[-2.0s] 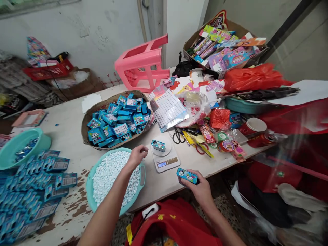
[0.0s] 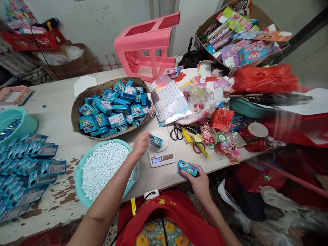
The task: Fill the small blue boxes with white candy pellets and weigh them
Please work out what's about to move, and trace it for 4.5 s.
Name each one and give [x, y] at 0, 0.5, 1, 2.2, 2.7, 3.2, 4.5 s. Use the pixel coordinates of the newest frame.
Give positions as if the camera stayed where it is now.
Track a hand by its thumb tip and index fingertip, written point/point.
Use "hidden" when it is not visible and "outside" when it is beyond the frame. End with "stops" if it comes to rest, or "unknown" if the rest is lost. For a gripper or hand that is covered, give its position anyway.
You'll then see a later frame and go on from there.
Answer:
small blue candy box: [156, 142] [156, 142] [156, 142] [66, 175] stops
small blue candy box: [188, 169] [187, 170] [186, 168] [154, 143] [131, 157] [115, 166] [110, 167]
left hand: [151, 138]/[153, 137] [111, 159]/[112, 160] [148, 145]/[150, 143] [64, 176]/[51, 177] [104, 161]/[101, 160] [82, 157]/[86, 163] [71, 153]/[79, 159]
right hand: [184, 170]/[188, 165] [183, 171]/[187, 165] [182, 170]/[186, 164] [142, 148]/[148, 140] [117, 163]/[121, 154] [103, 171]/[104, 162] [97, 174]/[96, 164]

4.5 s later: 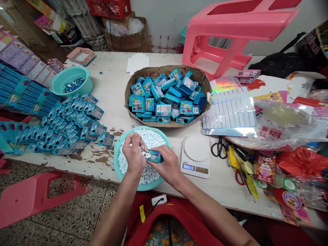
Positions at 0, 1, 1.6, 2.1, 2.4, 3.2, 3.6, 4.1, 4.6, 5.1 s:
small blue candy box: [153, 156] [196, 148] [201, 149] stops
small blue candy box: hidden hidden [167, 109] [178, 173] [177, 170] [201, 196] [194, 189] [189, 172] [154, 155] [156, 155]
left hand: [138, 133]/[140, 141] [156, 127]/[155, 125] [169, 117]/[162, 107] [155, 149]/[150, 140] [155, 150]/[152, 146] unknown
right hand: [148, 161]/[150, 152] [194, 150]/[199, 144] [201, 162]/[218, 153] [175, 179]/[179, 166] [172, 177]/[176, 166] [201, 190]/[199, 189] [199, 188]/[200, 186] [188, 177]/[195, 169] [149, 160]/[154, 151] [151, 159]/[155, 150]

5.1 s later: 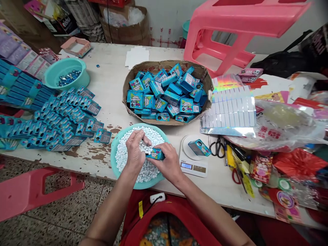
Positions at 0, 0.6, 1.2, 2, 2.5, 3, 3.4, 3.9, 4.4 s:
small blue candy box: [154, 154] [155, 154] [161, 158] [155, 155] [152, 155] [150, 153] [151, 150] [152, 151] [150, 154]
left hand: [144, 131]/[144, 138] [142, 133]/[143, 137] [148, 133]/[147, 130] [136, 136]/[139, 140] [133, 137]/[135, 142] [133, 132]/[134, 137] [135, 132]/[136, 135] [134, 131]/[136, 135] [131, 133]/[134, 137]
right hand: [149, 158]/[153, 149] [148, 156]/[152, 148] [157, 163]/[162, 152] [150, 159]/[154, 150] [144, 160]/[148, 151] [142, 158]/[146, 149] [143, 156]/[147, 148] [143, 155]/[147, 146] [141, 158]/[145, 149]

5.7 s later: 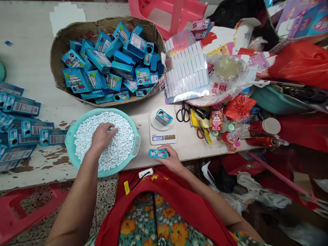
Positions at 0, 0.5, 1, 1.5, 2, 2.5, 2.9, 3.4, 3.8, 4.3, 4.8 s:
small blue candy box: [163, 118] [163, 118] [114, 123] [114, 130] [133, 129] [166, 119] [164, 119] [164, 120] [129, 123] [121, 127] [151, 121]
handful of white candy pellets: hidden hidden hidden [94, 134] [104, 132] [104, 133] [103, 132] [108, 132] [116, 129] [109, 130] [98, 136]
left hand: [117, 129]/[115, 128] [111, 128]/[111, 127] [67, 119]/[88, 117] [81, 127]/[90, 126] [97, 125]/[100, 126] [98, 126]/[101, 127] [99, 126]/[100, 126] [104, 124]/[105, 124] [105, 120]/[113, 120] [105, 121]/[109, 121] [96, 122]/[99, 128]
right hand: [157, 158]/[159, 151] [162, 127]/[173, 119] [102, 135]/[103, 123] [99, 142]/[100, 130] [129, 138]/[131, 128] [164, 125]/[169, 116] [181, 134]/[183, 130] [166, 129]/[173, 119] [126, 127]/[122, 119] [119, 131]/[112, 124] [150, 126]/[154, 118]

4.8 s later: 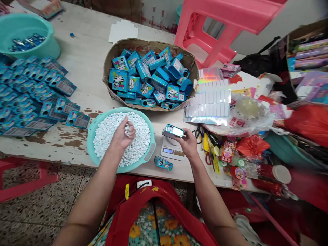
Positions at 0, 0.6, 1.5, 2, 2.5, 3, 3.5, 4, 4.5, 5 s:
small blue candy box: [174, 132] [182, 131] [182, 131] [156, 131] [155, 127] [123, 111] [94, 104] stops
small blue candy box: [163, 163] [163, 163] [163, 163] [163, 163] [163, 163] [163, 163] [166, 164] [183, 134] stops
handful of white candy pellets: [128, 131] [135, 129] [151, 131] [144, 133] [135, 130] hidden hidden hidden hidden hidden
left hand: [130, 118]/[131, 124] [137, 119]/[140, 120] [154, 122]/[156, 126] [138, 118]/[149, 122] [138, 120]/[140, 121] [118, 114]/[115, 101] [100, 102]/[92, 100] [125, 116]/[123, 112] [136, 122]/[135, 120] [139, 127]/[136, 128]
right hand: [174, 137]/[179, 131] [193, 145]/[196, 142] [186, 143]/[193, 136] [161, 134]/[158, 127] [155, 132]/[158, 123] [147, 121]/[150, 109] [167, 166]/[168, 159] [185, 138]/[191, 131] [204, 149]/[201, 146] [182, 133]/[187, 129]

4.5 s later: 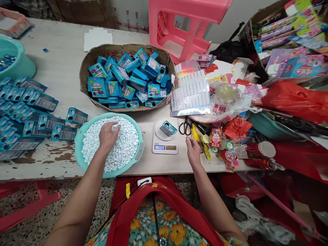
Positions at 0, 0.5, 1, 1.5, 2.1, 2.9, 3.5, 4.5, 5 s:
small blue candy box: [168, 128] [167, 127] [119, 138] [117, 138] [171, 130] stops
small blue candy box: [132, 105] [132, 105] [132, 105] [132, 105] [132, 105] [140, 94] [186, 144] [195, 152] [198, 149]
left hand: [119, 126]/[118, 124] [124, 130]/[121, 131] [81, 118]/[88, 125] [74, 115]/[86, 125] [115, 105]/[116, 100] [139, 100]/[142, 100] [117, 133]/[119, 132] [171, 123]/[175, 124] [169, 128]/[176, 121]
right hand: [188, 140]/[186, 138] [165, 128]/[169, 123] [116, 142]/[115, 134] [111, 142]/[111, 133] [168, 130]/[174, 126] [165, 129]/[176, 116] [183, 146]/[189, 142] [195, 153]/[199, 150] [199, 150]/[202, 146]

